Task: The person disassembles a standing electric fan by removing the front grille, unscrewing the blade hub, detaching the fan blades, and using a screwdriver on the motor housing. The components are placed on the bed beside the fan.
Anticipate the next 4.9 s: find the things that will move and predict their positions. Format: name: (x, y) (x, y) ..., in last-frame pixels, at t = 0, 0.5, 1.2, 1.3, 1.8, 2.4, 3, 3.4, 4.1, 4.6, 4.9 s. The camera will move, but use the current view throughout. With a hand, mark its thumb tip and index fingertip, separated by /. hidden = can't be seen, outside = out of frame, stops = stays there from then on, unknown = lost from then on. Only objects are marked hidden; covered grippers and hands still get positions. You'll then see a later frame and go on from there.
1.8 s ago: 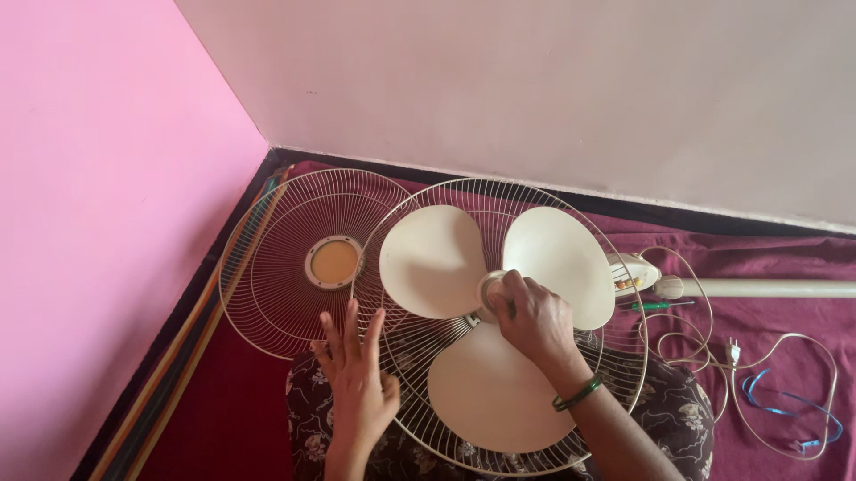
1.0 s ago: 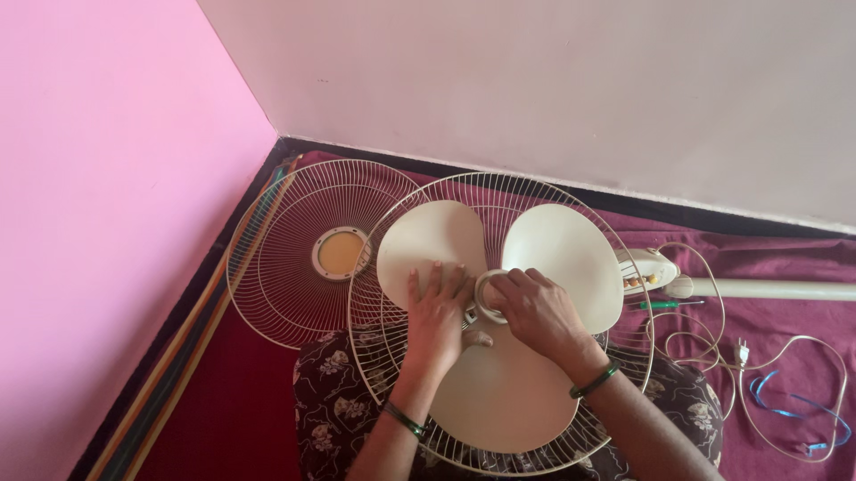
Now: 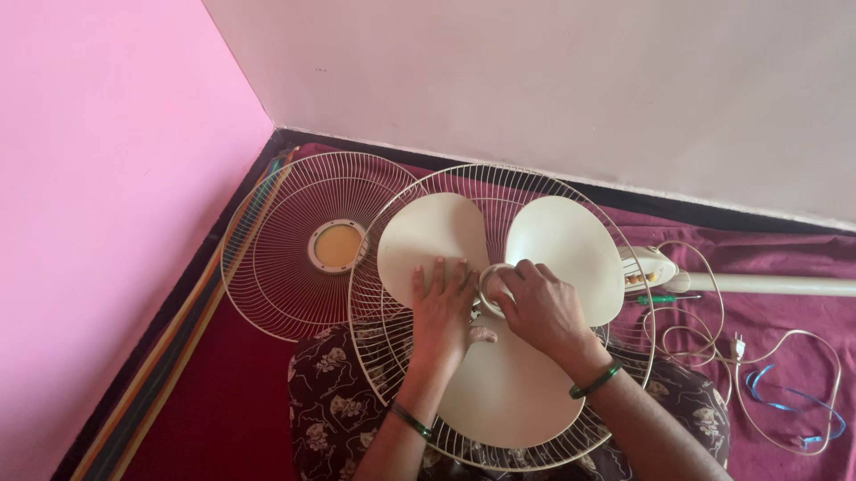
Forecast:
right hand: (502, 296)/(501, 279) (497, 294)/(502, 280) (507, 296)/(487, 288) (503, 296)/(491, 281) (508, 300)/(497, 286) (495, 296)/(498, 285) (513, 300)/(488, 293) (519, 300)/(487, 287) (490, 301)/(505, 276) stops

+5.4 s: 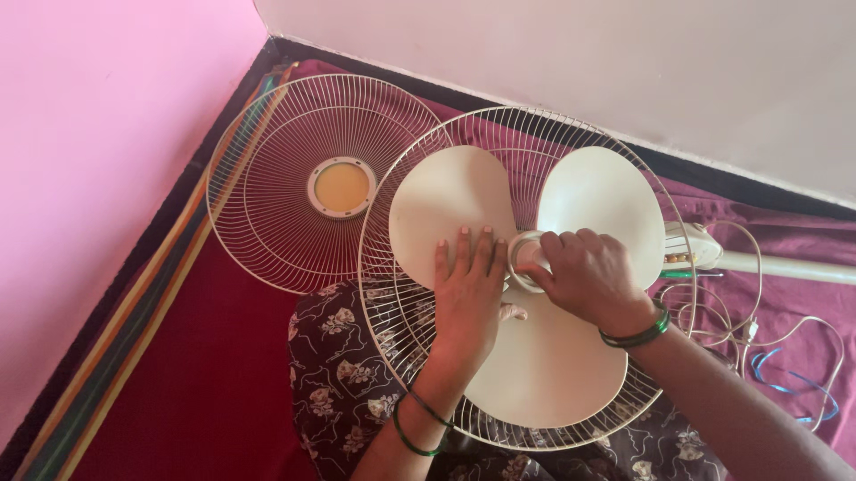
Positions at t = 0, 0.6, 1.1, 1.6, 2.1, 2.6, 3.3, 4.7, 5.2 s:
right hand: (524, 265)/(547, 252) (536, 276)/(545, 252) (537, 275)/(544, 252) (546, 278)/(542, 253) (538, 277)/(540, 254) (530, 274)/(538, 254) stops

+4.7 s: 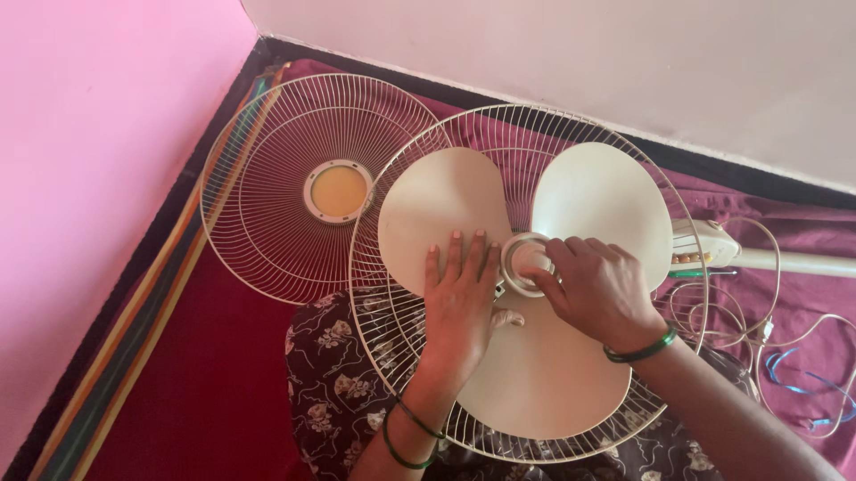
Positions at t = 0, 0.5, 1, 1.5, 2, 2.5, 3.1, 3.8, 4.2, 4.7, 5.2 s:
right hand: (526, 272)/(547, 249) (529, 267)/(544, 248) (524, 277)/(539, 244) (532, 283)/(543, 253) (532, 281)/(541, 252) (532, 284)/(537, 248) (525, 278)/(538, 248) (522, 266)/(547, 254) (543, 284)/(539, 248) (537, 287)/(536, 241) (517, 267)/(549, 257)

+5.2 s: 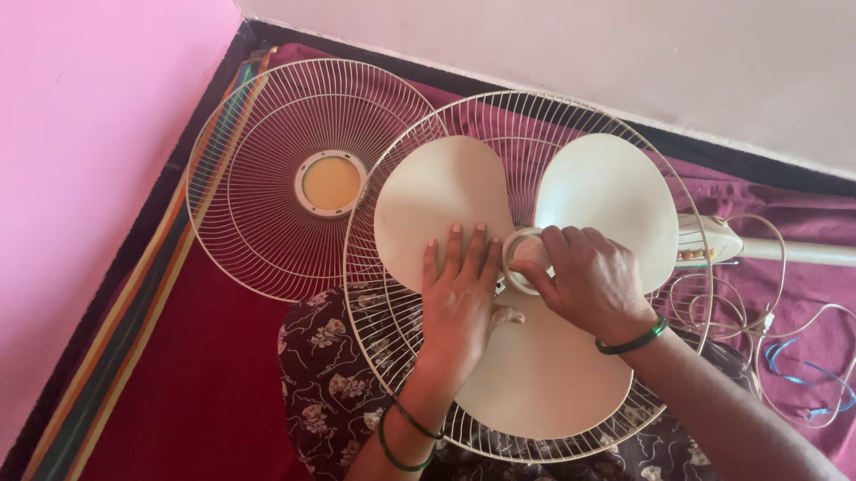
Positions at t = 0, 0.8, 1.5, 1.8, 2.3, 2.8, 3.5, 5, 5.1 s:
small white blade hub cap: (531, 258) (536, 259) (540, 256) (542, 258) (538, 256) (547, 252) (301, 205) (324, 224) (324, 224)
white three-blade fan propeller: (531, 261) (535, 263) (530, 260) (531, 260) (530, 260) (526, 261) (480, 264) (532, 273) (538, 279)
left hand: (517, 321)/(494, 240) (519, 324)/(496, 240) (517, 320)/(492, 238) (517, 322)/(493, 237) (517, 321)/(492, 238) (535, 321)/(484, 221) (230, 255)/(244, 212) (425, 244)/(385, 219) (450, 254)/(419, 243)
right hand: (517, 263)/(550, 251) (523, 272)/(531, 242) (551, 272)/(535, 244) (551, 257)/(563, 246) (535, 279)/(525, 239) (544, 248)/(531, 240) (255, 211)/(261, 189) (581, 285)/(580, 267) (576, 294)/(577, 273)

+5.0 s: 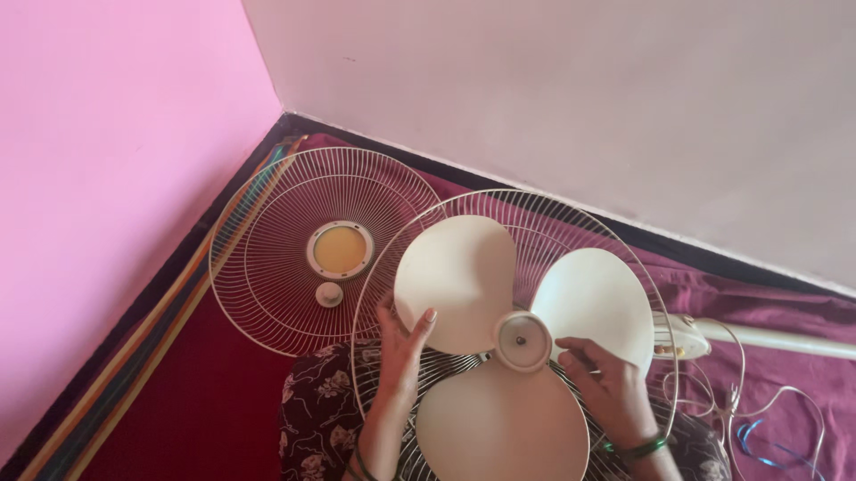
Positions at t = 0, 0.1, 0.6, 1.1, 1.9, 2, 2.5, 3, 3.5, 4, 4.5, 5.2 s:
white three-blade fan propeller: (522, 341) (527, 348) (533, 351) (539, 353) (546, 363) (549, 360) (549, 350) (545, 348) (548, 349) (544, 349) (548, 356) (550, 333)
left hand: (432, 312)/(395, 290) (451, 323)/(422, 315) (487, 357)/(486, 345) (483, 353)/(497, 348) (483, 375)/(493, 344) (488, 376)/(500, 356) (495, 361)/(496, 341) (493, 355)/(492, 335) (488, 348)/(499, 324) (481, 354)/(489, 334) (499, 374)/(510, 342) (517, 351)/(517, 323)
right hand: (564, 357)/(562, 342) (559, 365)/(560, 347) (549, 360)/(554, 340) (581, 383)/(550, 380) (588, 399)/(553, 369) (588, 401)/(553, 376) (593, 408)/(555, 367) (580, 405)/(562, 365) (577, 391)/(569, 353) (587, 379)/(575, 351) (589, 366)/(574, 350) (599, 348)/(581, 354)

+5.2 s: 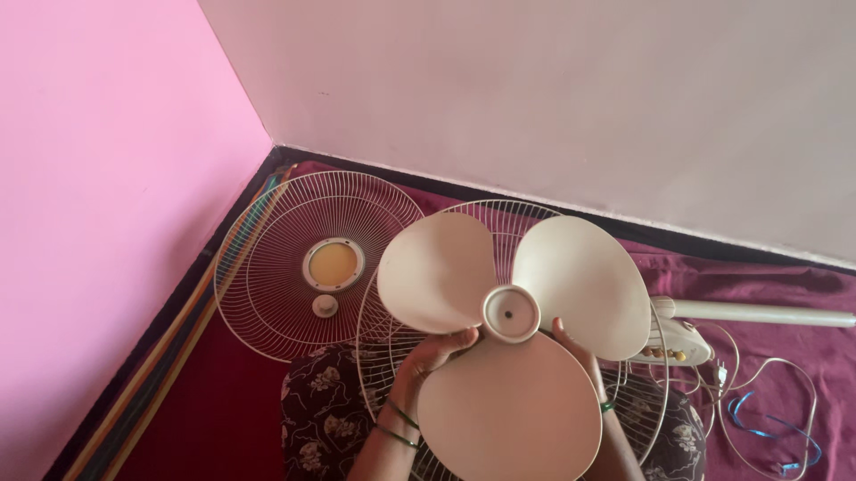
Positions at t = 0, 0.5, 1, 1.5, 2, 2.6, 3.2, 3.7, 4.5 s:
white three-blade fan propeller: (510, 314) (469, 290) (376, 237) (286, 215) (303, 242) (315, 263) stops
fan body with rear wire grille: (512, 355) (512, 355) (512, 355) (512, 355) (501, 341) stops
left hand: (474, 331)/(480, 310) (443, 313)/(449, 297) (364, 312)/(386, 289) (339, 289)/(352, 279) (353, 295)/(367, 283) (377, 290)/(361, 277) (436, 305)/(423, 281) (492, 385)/(496, 318) (493, 371)/(495, 327)
right hand: (563, 326)/(546, 333) (569, 335)/(533, 314) (457, 287)/(447, 267) (314, 242)/(312, 225) (321, 251)/(348, 227) (531, 283)/(519, 262) (597, 331)/(606, 310) (521, 351)/(518, 331) (517, 350)/(524, 315)

